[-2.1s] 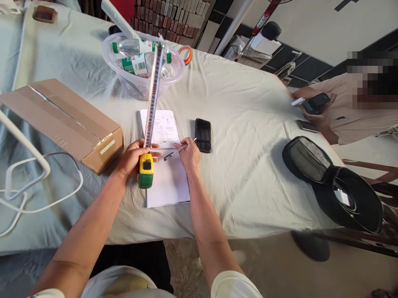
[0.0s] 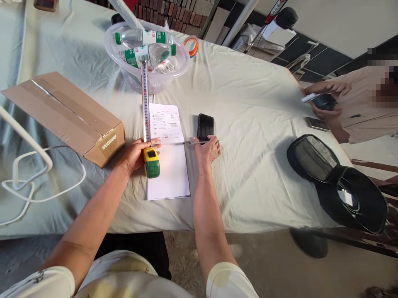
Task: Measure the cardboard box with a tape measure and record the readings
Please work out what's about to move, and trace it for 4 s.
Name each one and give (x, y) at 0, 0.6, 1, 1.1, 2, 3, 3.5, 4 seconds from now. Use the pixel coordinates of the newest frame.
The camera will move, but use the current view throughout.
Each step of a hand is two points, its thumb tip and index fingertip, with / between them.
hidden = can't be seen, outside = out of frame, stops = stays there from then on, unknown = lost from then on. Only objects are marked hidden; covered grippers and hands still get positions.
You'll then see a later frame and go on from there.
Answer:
pen: (199, 142) (191, 144) (180, 146) (179, 146) (185, 148) stops
black smartphone: (205, 128) (193, 124) (184, 128) stops
right hand: (194, 140)/(206, 137) (188, 138)/(199, 135) (179, 142)/(188, 137) (178, 142)/(188, 137) (180, 142)/(190, 139) stops

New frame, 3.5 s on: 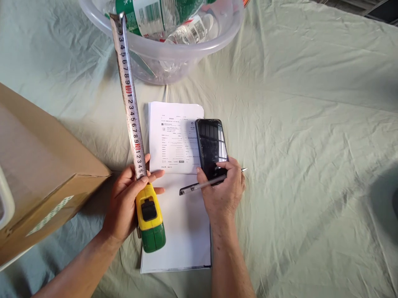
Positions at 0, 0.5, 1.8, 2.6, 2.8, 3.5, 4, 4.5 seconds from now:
pen: (208, 182) (209, 183) (209, 182) (209, 182) (209, 182) (209, 182) (209, 181) (216, 184)
black smartphone: (212, 149) (212, 149) (212, 149) (212, 149) (212, 149) (214, 149) (215, 150) (223, 154)
right hand: (199, 169)/(215, 166) (197, 168)/(216, 166) (196, 168)/(216, 166) (196, 168)/(215, 166) (196, 168)/(215, 166) (197, 168)/(214, 165) (197, 168)/(215, 165) (208, 170)/(223, 166)

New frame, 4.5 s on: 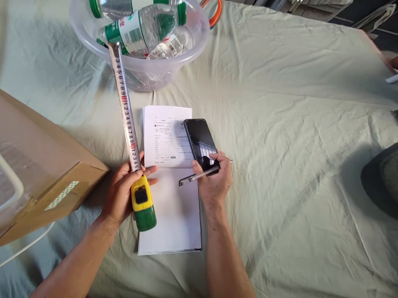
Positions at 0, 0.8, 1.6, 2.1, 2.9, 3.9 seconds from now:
yellow and green tape measure: (143, 203) (150, 213) (154, 215) (152, 221) (139, 206) (144, 207)
pen: (203, 173) (212, 168) (216, 170) (205, 177) (187, 179) (204, 172)
black smartphone: (201, 145) (214, 143) (224, 138) (195, 136) (226, 148) (226, 148)
left hand: (145, 167)/(145, 154) (156, 180)/(156, 175) (162, 186)/(164, 178) (162, 190)/(164, 177) (142, 183)/(138, 176) (144, 185)/(141, 177)
right hand: (194, 162)/(208, 157) (204, 160)/(220, 156) (211, 157)/(228, 157) (192, 159)/(209, 153) (170, 170)/(181, 158) (200, 159)/(206, 163)

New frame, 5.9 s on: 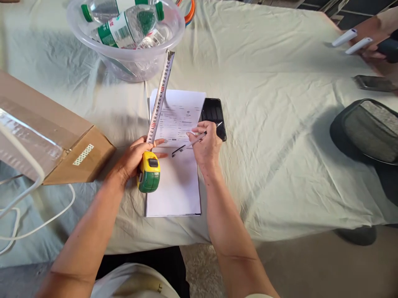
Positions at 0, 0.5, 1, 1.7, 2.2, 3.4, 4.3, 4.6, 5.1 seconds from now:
yellow and green tape measure: (149, 171) (148, 172) (147, 172) (147, 172) (150, 172) (145, 175) (61, 242) (71, 240) (101, 243)
pen: (194, 141) (185, 144) (192, 141) (210, 134) (186, 143) (203, 132) (134, 152) (136, 168) (139, 167)
black smartphone: (214, 118) (214, 118) (214, 118) (212, 112) (181, 121) (187, 121) stops
cardboard box: (50, 131) (50, 131) (50, 131) (50, 131) (50, 131) (50, 131) (50, 131) (71, 139) (71, 146)
left hand: (157, 147)/(159, 139) (157, 148)/(160, 141) (159, 152)/(158, 148) (157, 151)/(159, 148) (157, 152)/(160, 147) (153, 157)/(155, 150) (31, 221)/(40, 213) (48, 216)/(55, 207) (83, 214)/(86, 207)
right hand: (188, 132)/(197, 126) (181, 137)/(184, 130) (190, 133)/(192, 127) (209, 128)/(222, 122) (178, 142)/(190, 132) (203, 123)/(210, 127) (111, 145)/(121, 134) (112, 160)/(118, 149) (117, 163)/(127, 138)

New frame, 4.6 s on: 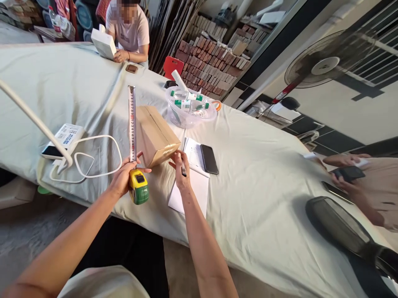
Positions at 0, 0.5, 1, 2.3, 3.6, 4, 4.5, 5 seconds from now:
yellow and green tape measure: (139, 185) (154, 196) (135, 181) (119, 175) (139, 229) (138, 247) (99, 243) (98, 256)
pen: (183, 166) (184, 166) (200, 173) hidden (189, 231) (192, 224) (182, 173) (174, 175)
left hand: (141, 164)/(137, 163) (156, 172)/(152, 172) (139, 158)/(138, 156) (132, 152)/(133, 150) (172, 203)/(168, 207) (166, 216)/(165, 223) (128, 205)/(129, 212) (128, 214)/(129, 222)
right hand: (177, 153)/(173, 152) (180, 156)/(181, 149) (196, 158)/(194, 153) unknown

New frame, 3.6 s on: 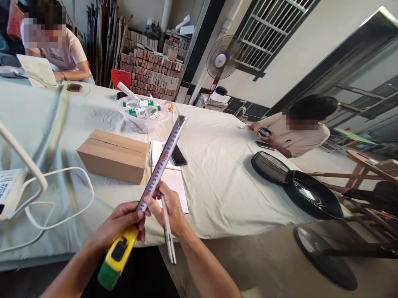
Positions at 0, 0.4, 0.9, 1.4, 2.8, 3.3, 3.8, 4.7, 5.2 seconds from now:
yellow and green tape measure: (119, 255) (124, 274) outside outside (10, 271) (14, 247) (17, 229) (96, 269) (88, 268)
pen: (169, 230) (170, 222) (154, 178) (148, 182) (184, 184) (189, 187) (189, 187) (177, 163) (141, 168)
cardboard box: (116, 156) (116, 156) (117, 156) (117, 155) (138, 169) (142, 178) (144, 174) (136, 137) (115, 144)
left hand: (146, 211)/(145, 217) (146, 227)/(148, 233) (104, 236)/(108, 242) (107, 245)/(111, 253) (67, 221)/(68, 231) unknown
right hand: (143, 198)/(148, 194) (151, 188)/(155, 192) (143, 179)/(159, 146) (136, 182)/(157, 149) (169, 183)/(174, 148) (171, 185)/(174, 152) (171, 182)/(174, 153) (164, 151)/(160, 146) (130, 158)/(150, 140)

